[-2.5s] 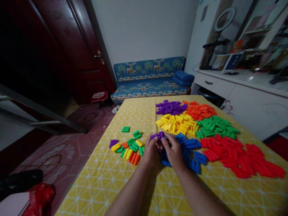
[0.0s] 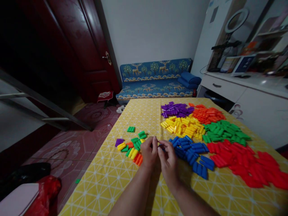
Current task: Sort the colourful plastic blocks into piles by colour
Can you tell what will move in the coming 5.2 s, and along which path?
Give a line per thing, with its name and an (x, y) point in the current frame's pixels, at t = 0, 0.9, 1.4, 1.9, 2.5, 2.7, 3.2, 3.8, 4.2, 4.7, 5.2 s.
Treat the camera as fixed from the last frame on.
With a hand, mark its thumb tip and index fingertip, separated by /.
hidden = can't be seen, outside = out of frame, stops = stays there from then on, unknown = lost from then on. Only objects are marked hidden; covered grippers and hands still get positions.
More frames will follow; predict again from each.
green block: (143, 135) (160, 138) (182, 133) hidden hidden hidden hidden hidden hidden hidden hidden
yellow block: (143, 141) (143, 141) (143, 141) (143, 141) (143, 141) (143, 141) (143, 141) (143, 141) (147, 143) (160, 145) (173, 126)
green block: hidden hidden hidden (147, 153) (147, 153) (147, 153) (147, 153) (147, 150) (152, 150) stops
pile of red blocks: (245, 163) (245, 163) (245, 163) (245, 163) (251, 166) (251, 166) (268, 172) (258, 171) stops
left hand: (156, 138)/(157, 144) (156, 138)/(157, 133) (158, 138)/(159, 138) (147, 134)/(147, 133) (146, 133)/(146, 133) (146, 133)/(146, 132) (140, 132)/(140, 132) (141, 145)/(143, 136) (144, 146)/(152, 142) (162, 141)/(161, 135) (145, 135)/(146, 133)
right hand: (159, 148)/(159, 143) (160, 147)/(163, 136) (182, 134)/(182, 131) (225, 135)/(230, 130) (232, 159)/(230, 157) (236, 155)/(235, 154) (215, 147)/(211, 146) (155, 159)/(148, 153) (156, 158)/(153, 143) (161, 150)/(161, 140) (170, 128)/(171, 123)

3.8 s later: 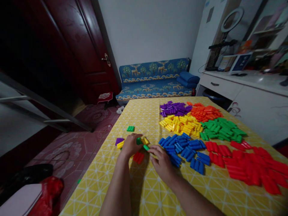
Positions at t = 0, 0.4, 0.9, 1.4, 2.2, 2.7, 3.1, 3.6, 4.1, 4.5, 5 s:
yellow block: (145, 141) (146, 142) (158, 143) (172, 124) hidden hidden hidden hidden hidden hidden hidden
green three-tube block: (130, 128) (130, 128) (130, 128) (130, 128) (130, 128) (130, 128) (130, 128) (135, 130) (135, 130) (163, 140) hidden
green block: (146, 148) (151, 147) (152, 147) stops
left hand: (141, 143)/(142, 135) (143, 144)/(151, 140) (159, 138)/(159, 133) (144, 133)/(145, 132) (161, 142)/(157, 140) (154, 135)/(152, 135) (140, 133)/(139, 127) (136, 134)/(139, 131) (138, 131)/(136, 132) (164, 141)/(158, 138) (143, 151)/(143, 139)
right hand: (153, 156)/(147, 151) (155, 155)/(151, 141) (159, 147)/(159, 137) (169, 126)/(169, 122) (157, 144)/(154, 138) (217, 131)/(235, 126) (186, 133)/(196, 123) (153, 152)/(149, 144) (156, 150)/(152, 142) (162, 142)/(161, 137) (211, 130)/(229, 127)

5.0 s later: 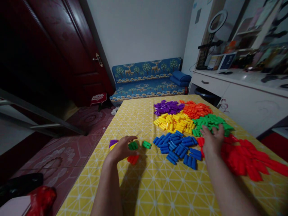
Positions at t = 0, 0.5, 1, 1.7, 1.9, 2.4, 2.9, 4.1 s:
green block: (147, 145) (147, 145) (169, 136) (200, 125) hidden hidden hidden hidden
green block: (133, 145) (141, 144) (142, 147) (143, 146) (143, 145) (153, 142) (154, 140) hidden
purple block: (113, 143) (113, 143) (113, 143) (113, 143) (113, 143) (113, 143) hidden (156, 139)
left hand: (137, 151)/(137, 139) (140, 147)/(144, 140) (141, 152)/(144, 144) (143, 152)/(144, 143) (144, 147)/(144, 142) (145, 137)/(145, 136) (138, 138)/(136, 133) (152, 134)/(152, 132)
right hand: (201, 126)/(217, 122) (159, 142)/(154, 137) (148, 148)/(144, 144) (200, 123)/(204, 124) (200, 125)/(207, 124) (153, 144)/(149, 136) (153, 142)/(152, 135) (155, 138)/(154, 132)

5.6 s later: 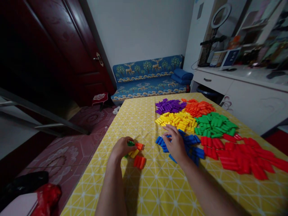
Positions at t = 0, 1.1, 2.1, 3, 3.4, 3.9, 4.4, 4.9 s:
small orange block: (140, 146) (178, 128) hidden hidden hidden hidden hidden hidden
wide orange block: (140, 162) (140, 162) (150, 141) hidden hidden (157, 148) (157, 148) (153, 149)
green block: (131, 143) (142, 139) (131, 134) (149, 135) (154, 137) (176, 126) (208, 117) hidden
yellow block: (134, 154) (144, 147) (136, 140) (144, 148) stops
left hand: (135, 148)/(133, 142) (151, 139)/(149, 136) (139, 132)/(136, 130) (146, 131)/(148, 127) (150, 135)/(153, 127) (150, 134)/(153, 132) (154, 136)/(156, 135) (136, 130)/(144, 130)
right hand: (165, 135)/(162, 128) (178, 124)/(177, 124) (148, 146)/(143, 144) (152, 138)/(150, 130) (153, 137)/(151, 132) (176, 128)/(177, 123) (205, 116)/(205, 112) (155, 151)/(150, 147)

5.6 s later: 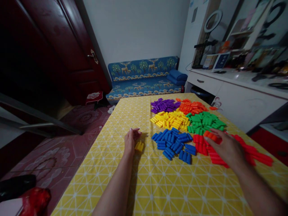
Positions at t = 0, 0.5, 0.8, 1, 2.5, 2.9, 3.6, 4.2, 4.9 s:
left hand: (132, 128)/(139, 130) (132, 128)/(139, 129) (132, 128)/(139, 129) (131, 128)/(138, 129) (143, 132)/(146, 132) (143, 132)/(146, 132) (148, 139)/(153, 135) (148, 128)/(147, 129) (119, 123)/(119, 124)

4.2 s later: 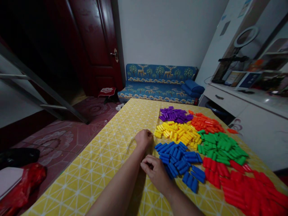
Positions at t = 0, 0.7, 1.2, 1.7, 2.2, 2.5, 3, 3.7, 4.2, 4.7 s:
pile of red blocks: (245, 187) (245, 187) (245, 187) (245, 191) (196, 169) (170, 161) (161, 153) (165, 160) (156, 170) (160, 175)
pile of blue blocks: (179, 162) (179, 162) (179, 162) (180, 163) (170, 168) (157, 168) (156, 174) (152, 174) (149, 187) (153, 191)
pile of green blocks: (221, 148) (221, 148) (221, 148) (221, 148) (221, 148) (221, 148) (211, 142) (180, 151) (163, 150) (169, 157)
left hand: (152, 135)/(152, 136) (124, 123)/(124, 123) (167, 141)/(163, 128) (167, 139)/(164, 133) (167, 142)/(167, 138) (153, 135)/(156, 131) (147, 132)/(150, 129) (157, 139)/(158, 131) (143, 130)/(148, 124) (136, 193)/(143, 146)
right hand: (142, 163)/(142, 169) (142, 164)/(141, 169) (147, 162)/(148, 170) (284, 192)/(271, 176) (193, 161)/(197, 151) (164, 145)/(168, 136) (220, 136)/(218, 133) (183, 147)/(184, 139) (158, 129)/(157, 124) outside/(185, 183)

